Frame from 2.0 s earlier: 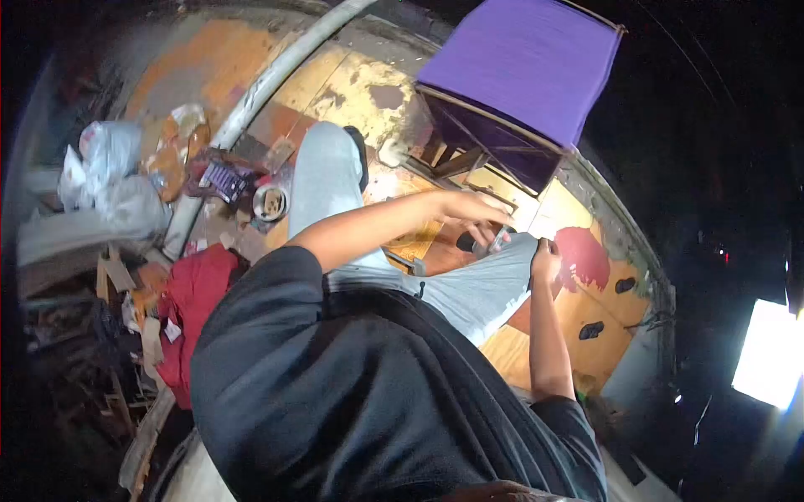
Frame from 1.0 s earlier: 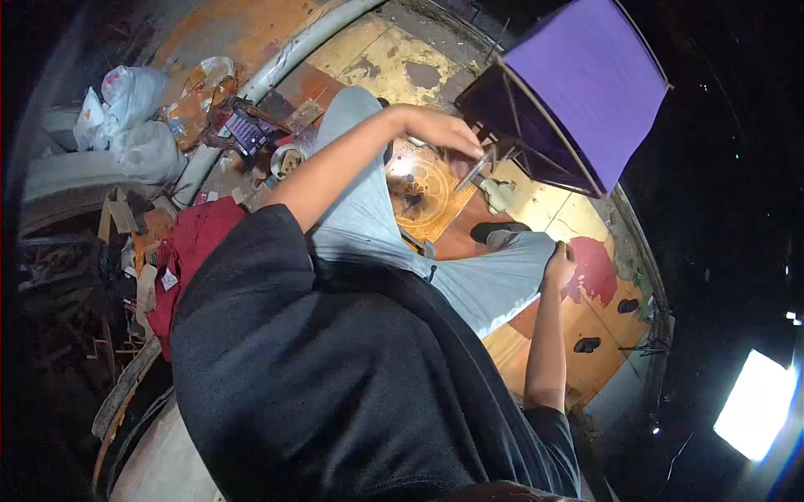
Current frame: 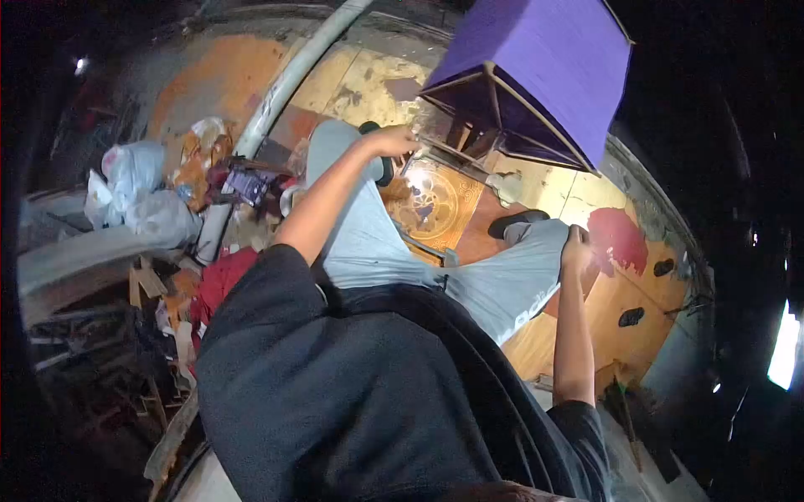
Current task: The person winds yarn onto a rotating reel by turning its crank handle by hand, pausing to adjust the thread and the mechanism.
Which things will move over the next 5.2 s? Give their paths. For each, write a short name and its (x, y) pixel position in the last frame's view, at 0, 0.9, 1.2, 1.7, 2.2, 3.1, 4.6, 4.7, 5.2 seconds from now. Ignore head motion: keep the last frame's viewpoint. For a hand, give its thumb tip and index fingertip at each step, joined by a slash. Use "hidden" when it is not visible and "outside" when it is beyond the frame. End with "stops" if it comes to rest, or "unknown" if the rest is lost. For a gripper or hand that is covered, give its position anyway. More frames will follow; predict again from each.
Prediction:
wooden hand-cranked reel with purple yarn: (534, 75) (548, 57) (552, 58) (566, 57) (535, 67) (564, 74) (535, 59) (527, 57) (560, 48)
left hand: (424, 147)/(413, 155) (482, 177)/(477, 193) (430, 158)/(416, 166) (530, 212)/(528, 215) (457, 183)/(454, 185) (533, 215)/(530, 217) (478, 197)/(471, 195) (455, 184)/(446, 182) (484, 169)/(482, 181)

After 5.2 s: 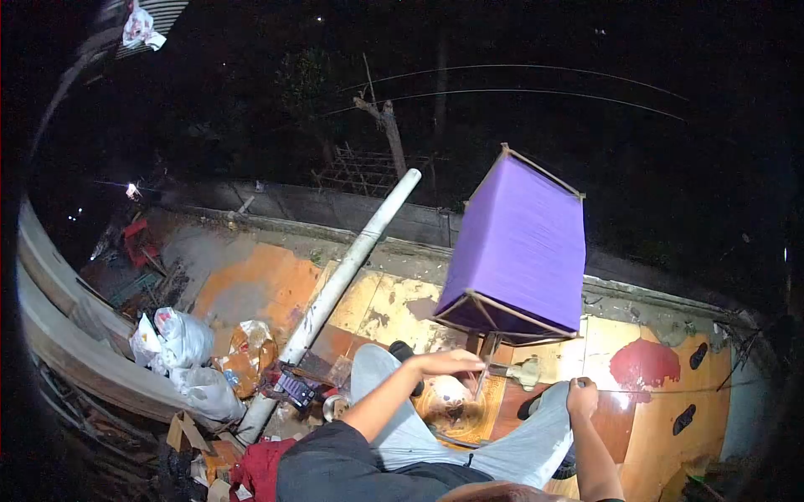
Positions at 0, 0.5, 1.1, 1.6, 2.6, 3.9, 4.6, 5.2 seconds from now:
left hand: (482, 366)/(485, 376) (512, 389)/(509, 392) (468, 365)/(466, 376) (512, 386)/(512, 393) (536, 386)/(536, 392) (515, 392)/(511, 395) (501, 376)/(498, 387) (481, 383)/(476, 387)

